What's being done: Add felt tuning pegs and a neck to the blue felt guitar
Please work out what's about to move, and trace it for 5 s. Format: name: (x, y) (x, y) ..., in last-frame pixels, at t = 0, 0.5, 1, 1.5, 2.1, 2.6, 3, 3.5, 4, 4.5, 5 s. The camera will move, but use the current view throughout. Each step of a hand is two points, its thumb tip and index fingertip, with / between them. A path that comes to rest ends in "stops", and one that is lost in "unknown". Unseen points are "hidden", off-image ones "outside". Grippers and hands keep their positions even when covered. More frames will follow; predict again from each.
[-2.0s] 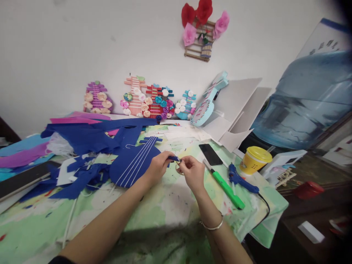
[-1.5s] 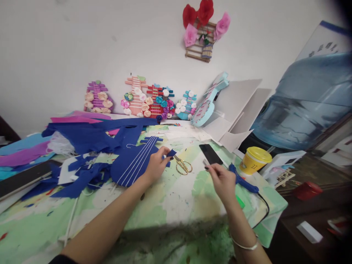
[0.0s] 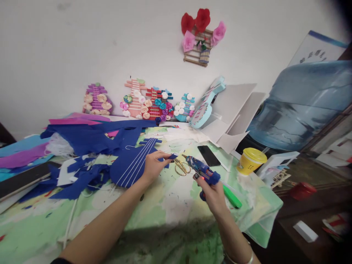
blue hot glue gun: (203, 172) (193, 169) (192, 168) (194, 169) (189, 171) (187, 173) (192, 171) (194, 171) (193, 172) (186, 173) (189, 175)
right hand: (197, 177)/(195, 178) (186, 173)/(184, 173) (186, 173)/(184, 173) (188, 173)/(188, 176) (185, 175)/(184, 177) (185, 178)/(186, 180) (186, 176)/(185, 174) (188, 176)/(185, 171) (187, 177)/(185, 174) (183, 177)/(183, 178) (187, 180)/(186, 182)

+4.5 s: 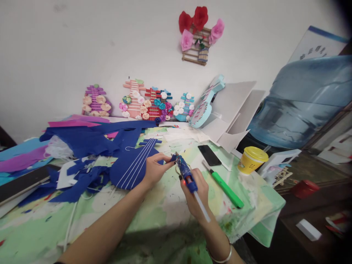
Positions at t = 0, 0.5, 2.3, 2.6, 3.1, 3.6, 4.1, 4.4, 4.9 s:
blue felt guitar: (134, 165) (134, 165) hidden (141, 165) (148, 145) (150, 141) stops
blue hot glue gun: (186, 174) (189, 176) (239, 177) stops
small blue felt tuning peg: (173, 158) (173, 155) (178, 153) (174, 150) (168, 116) stops
right hand: (184, 178)/(183, 179) (187, 181)/(187, 182) (179, 154)/(179, 152) (178, 150)/(180, 151) (172, 117)/(175, 117) (167, 114)/(171, 113) (170, 116)/(174, 116) stops

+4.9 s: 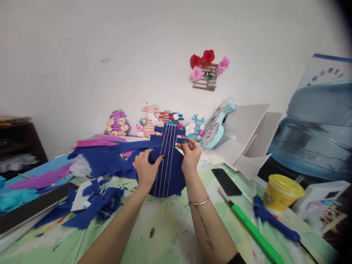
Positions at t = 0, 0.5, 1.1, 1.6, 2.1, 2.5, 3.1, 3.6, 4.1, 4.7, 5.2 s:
left hand: (161, 154)/(154, 152) (161, 155)/(154, 152) (161, 155)/(154, 152) (161, 154)/(154, 151) (162, 155)/(155, 151) (161, 155)/(154, 152) (162, 155)/(155, 152) (162, 155)/(155, 152) (163, 155)/(155, 152) (160, 152)/(156, 153) (160, 136)/(157, 134)
right hand: (184, 140)/(187, 140) (184, 140)/(187, 140) (183, 140)/(186, 141) (183, 140)/(186, 141) (183, 140)/(186, 141) (183, 139)/(186, 139) (180, 140)/(181, 137) (179, 140)/(181, 136) (180, 142)/(182, 137) (181, 142)/(182, 137) (178, 139)/(178, 137)

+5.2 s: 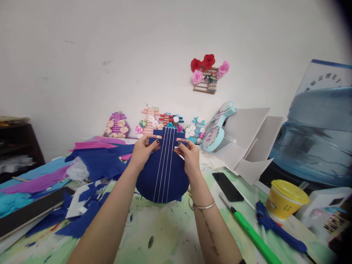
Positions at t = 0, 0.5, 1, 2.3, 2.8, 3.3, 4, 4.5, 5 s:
left hand: (161, 140)/(157, 138) (161, 141)/(158, 137) (162, 143)/(159, 138) stops
right hand: (179, 143)/(179, 140) (182, 144)/(182, 142) (181, 143)/(181, 142) (179, 144)/(179, 142) (179, 144)/(180, 142) (180, 144)/(181, 142) (185, 139)/(186, 137) (186, 137)/(186, 139) (181, 143)/(180, 143)

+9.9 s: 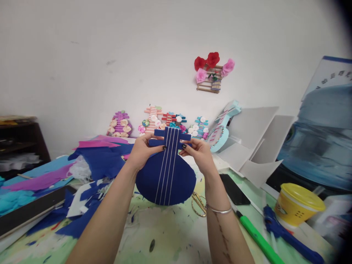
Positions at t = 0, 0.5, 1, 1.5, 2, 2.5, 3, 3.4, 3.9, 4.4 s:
blue felt guitar: (167, 171) (167, 171) (167, 171) (166, 171) (166, 171) (166, 171) (168, 153) (181, 137) (185, 134) (185, 135)
small blue felt tuning peg: (183, 146) (183, 146) (182, 147) (181, 147) (181, 147) (181, 147) (185, 145) (192, 157) (195, 160) (198, 161)
right hand: (182, 144)/(182, 143) (183, 145)/(183, 144) (181, 145)/(182, 144) (181, 147)/(180, 146) (181, 147)/(180, 146) (180, 146)/(180, 145) (180, 159)/(175, 151) (196, 142)/(188, 138) (201, 141)/(192, 136) (202, 141)/(193, 136)

